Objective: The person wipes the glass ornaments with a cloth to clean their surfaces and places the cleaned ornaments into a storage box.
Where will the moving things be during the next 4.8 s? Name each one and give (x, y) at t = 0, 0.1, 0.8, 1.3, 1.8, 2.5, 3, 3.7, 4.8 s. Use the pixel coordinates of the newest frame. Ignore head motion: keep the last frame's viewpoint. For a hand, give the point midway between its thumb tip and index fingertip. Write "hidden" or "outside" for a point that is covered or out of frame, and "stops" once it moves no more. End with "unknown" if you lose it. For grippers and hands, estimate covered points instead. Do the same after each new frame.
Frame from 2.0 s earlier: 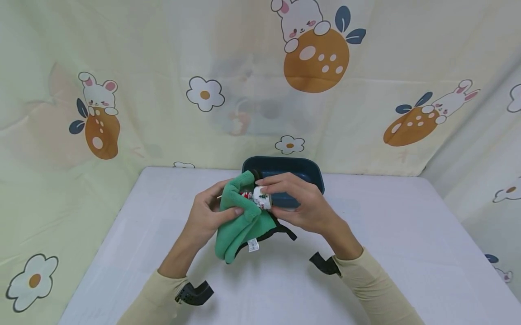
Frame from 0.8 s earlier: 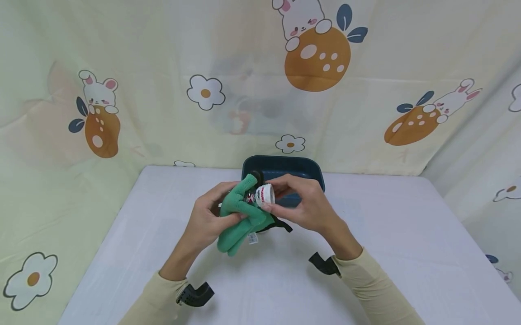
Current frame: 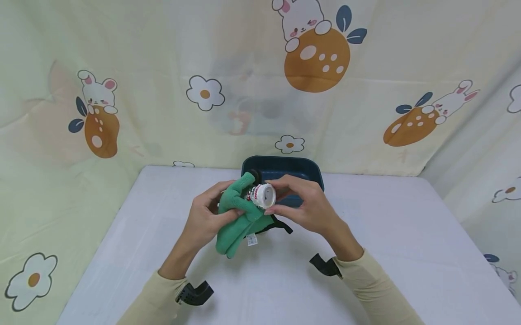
green cleaning cloth: (239, 217) (239, 217) (243, 220) (242, 217) (240, 212) (238, 210) stops

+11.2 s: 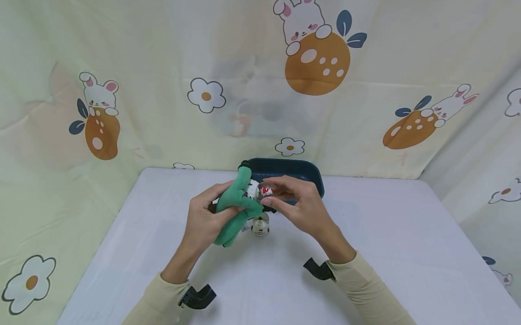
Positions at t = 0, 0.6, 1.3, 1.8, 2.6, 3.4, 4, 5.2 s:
green cleaning cloth: (236, 206) (237, 206) (236, 209) (237, 209) (239, 209) (234, 213) (216, 216) (205, 218)
snow globe with red figure: (260, 190) (261, 191) (261, 192) (263, 192) (263, 190) (277, 187) (291, 177) (295, 186)
left hand: (250, 193) (249, 192) (251, 190) (252, 191) (252, 191) (247, 194) (229, 196) (216, 199)
right hand: (273, 193) (272, 194) (271, 196) (273, 193) (273, 192) (283, 185) (299, 175) (303, 179)

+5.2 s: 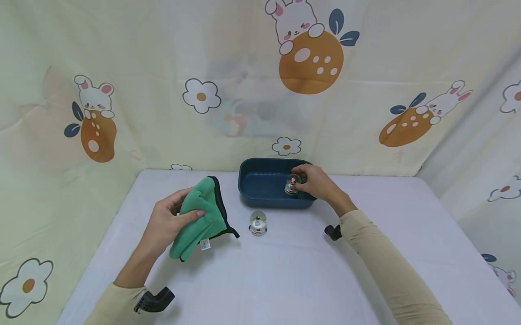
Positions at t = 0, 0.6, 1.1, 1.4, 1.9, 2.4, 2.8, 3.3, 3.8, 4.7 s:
green cleaning cloth: (201, 218) (207, 216) (221, 211) (226, 209) (229, 207) (231, 204) (240, 201) (250, 197) (253, 208) (248, 206)
snow globe with white figure: (258, 223) (258, 223) (258, 223) (258, 223) (259, 224) (271, 220) (284, 207) (293, 199) (283, 201) (274, 195)
left hand: (212, 199) (220, 198) (233, 195) (238, 193) (239, 192) (243, 189) (252, 187) (265, 184) (266, 190) (260, 188)
right hand: (300, 179) (288, 193) (276, 208) (269, 214) (263, 223) (275, 216) (288, 201) (288, 190) (280, 197) (286, 198)

